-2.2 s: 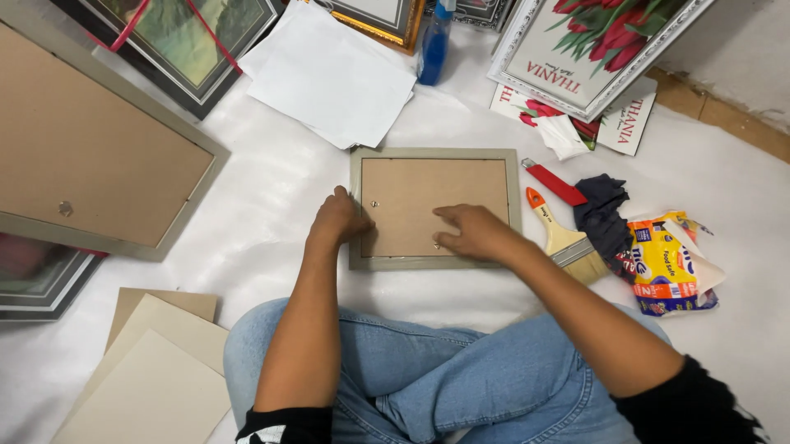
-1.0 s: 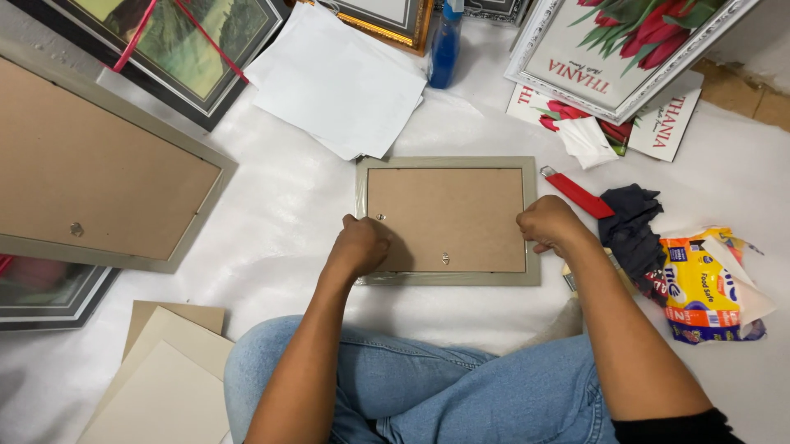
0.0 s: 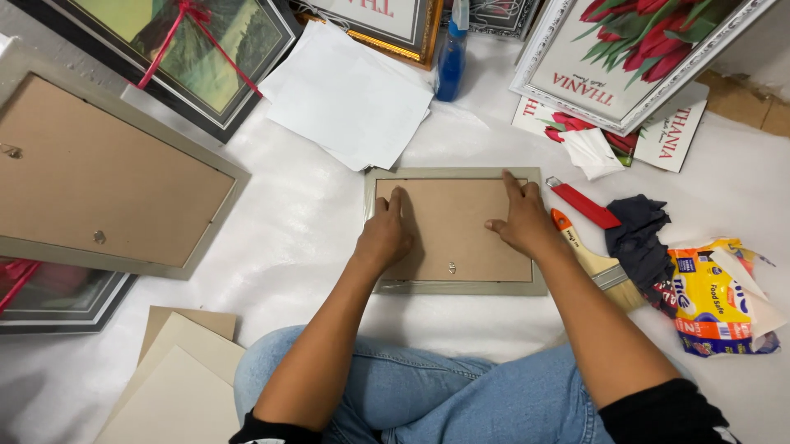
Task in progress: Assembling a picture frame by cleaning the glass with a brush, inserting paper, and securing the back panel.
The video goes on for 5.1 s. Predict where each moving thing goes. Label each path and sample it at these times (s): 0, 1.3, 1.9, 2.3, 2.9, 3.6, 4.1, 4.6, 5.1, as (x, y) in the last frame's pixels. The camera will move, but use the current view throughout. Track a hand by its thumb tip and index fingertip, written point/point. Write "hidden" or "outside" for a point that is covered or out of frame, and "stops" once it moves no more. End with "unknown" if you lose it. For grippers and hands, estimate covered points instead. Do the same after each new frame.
white ornate picture frame: (454, 231) (454, 231) (454, 231) (454, 231) (454, 231) (452, 223) (466, 229) (473, 215) (473, 206)
left hand: (406, 237)/(395, 194) (442, 277)/(433, 227) (492, 288)/(462, 251) (489, 280)/(466, 252) (484, 258)/(456, 240) (381, 242)/(359, 236) (380, 233)/(350, 225) (387, 238)/(367, 235) (380, 226)/(362, 225)
right hand: (489, 224)/(508, 175) (523, 220)/(532, 202) (512, 271)/(532, 243) (515, 264)/(527, 249) (519, 251)/(540, 240) (532, 234)/(547, 230) (540, 226)/(559, 210) (560, 214)/(571, 207) (567, 204)/(574, 193)

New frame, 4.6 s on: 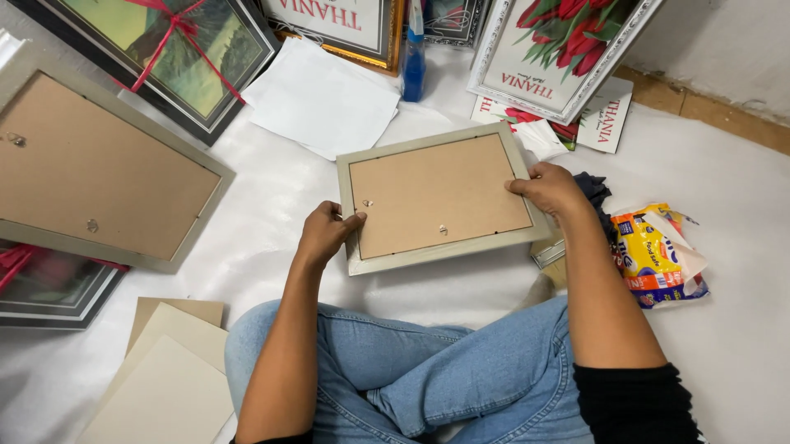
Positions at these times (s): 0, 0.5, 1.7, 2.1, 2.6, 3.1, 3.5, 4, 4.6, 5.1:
white ornate picture frame: (439, 196) (438, 186) (440, 181) (449, 201) (416, 195) (404, 216) (401, 216) (393, 212) (397, 216) (403, 217)
paintbrush with orange-tipped handle: (548, 247) (548, 247) (548, 247) (548, 247) (548, 247) (540, 238) (485, 194) (372, 243) (384, 237) (481, 216)
left hand: (364, 216)/(347, 218) (357, 204)/(342, 208) (324, 197)/(339, 167) (364, 220)/(355, 204) (332, 175)/(334, 198) (334, 187)/(335, 206) (334, 189)/(339, 202) (332, 186)/(333, 204) stops
right hand: (512, 188)/(522, 184) (514, 174)/(521, 168) (534, 178)/(532, 158) (531, 182)/(511, 182) (550, 126)/(516, 171) (519, 221)/(537, 205) (515, 163)/(506, 168) (406, 240)/(400, 228) (409, 226)/(404, 219) (505, 197)/(502, 192)

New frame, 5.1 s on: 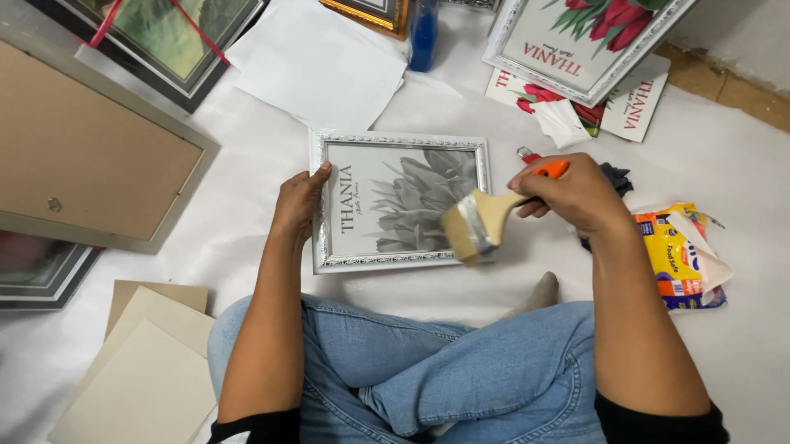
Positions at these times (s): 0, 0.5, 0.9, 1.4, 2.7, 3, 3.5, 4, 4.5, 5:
paintbrush with orange-tipped handle: (494, 213) (477, 191) (422, 174) (519, 169) (500, 261) (350, 295) (347, 141) (520, 143) (424, 270) (473, 216)
left hand: (331, 162)/(327, 179) (314, 152)/(315, 175) (299, 146)/(316, 175) (302, 142)/(313, 175) (297, 137)/(326, 171) (263, 146)/(310, 163) (271, 145)/(310, 160) (275, 146)/(314, 166) stops
right hand: (521, 187)/(516, 181) (501, 171)/(501, 165) (454, 164)/(450, 156) (555, 148)/(554, 148) (520, 279)/(517, 264) (378, 308)/(372, 289) (390, 126)/(392, 122) (546, 150)/(545, 136) (428, 286)/(430, 270) (511, 207)/(510, 198)

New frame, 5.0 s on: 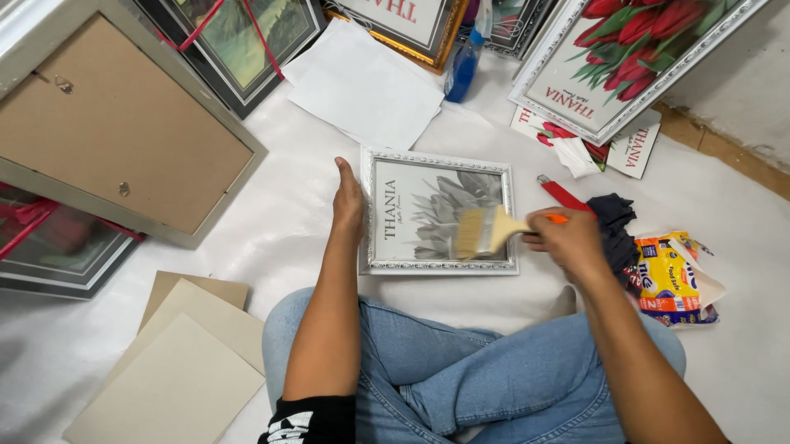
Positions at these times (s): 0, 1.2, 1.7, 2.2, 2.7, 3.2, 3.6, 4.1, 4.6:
white ornate picture frame: (438, 211) (438, 212) (438, 214) (435, 216) (436, 215) (434, 211) (432, 210) (436, 213) (439, 193)
paintbrush with orange-tipped handle: (501, 228) (518, 192) (474, 270) (398, 162) (554, 179) (533, 215) (543, 204) stops
left hand: (336, 154)/(356, 180) (346, 151)/(361, 183) (335, 152)/(355, 175) (331, 152)/(349, 174) (347, 148)/(356, 182) (376, 170)/(365, 190) (368, 165)/(364, 185) (364, 166)/(358, 184) (371, 165)/(365, 188)
right hand: (533, 223)/(529, 217) (537, 207)/(531, 191) (484, 282)/(482, 270) (421, 159)/(416, 154) (581, 181)/(578, 176) (547, 267)/(533, 249) (521, 202)/(540, 198) (522, 185)/(509, 202) (521, 164)/(505, 179)

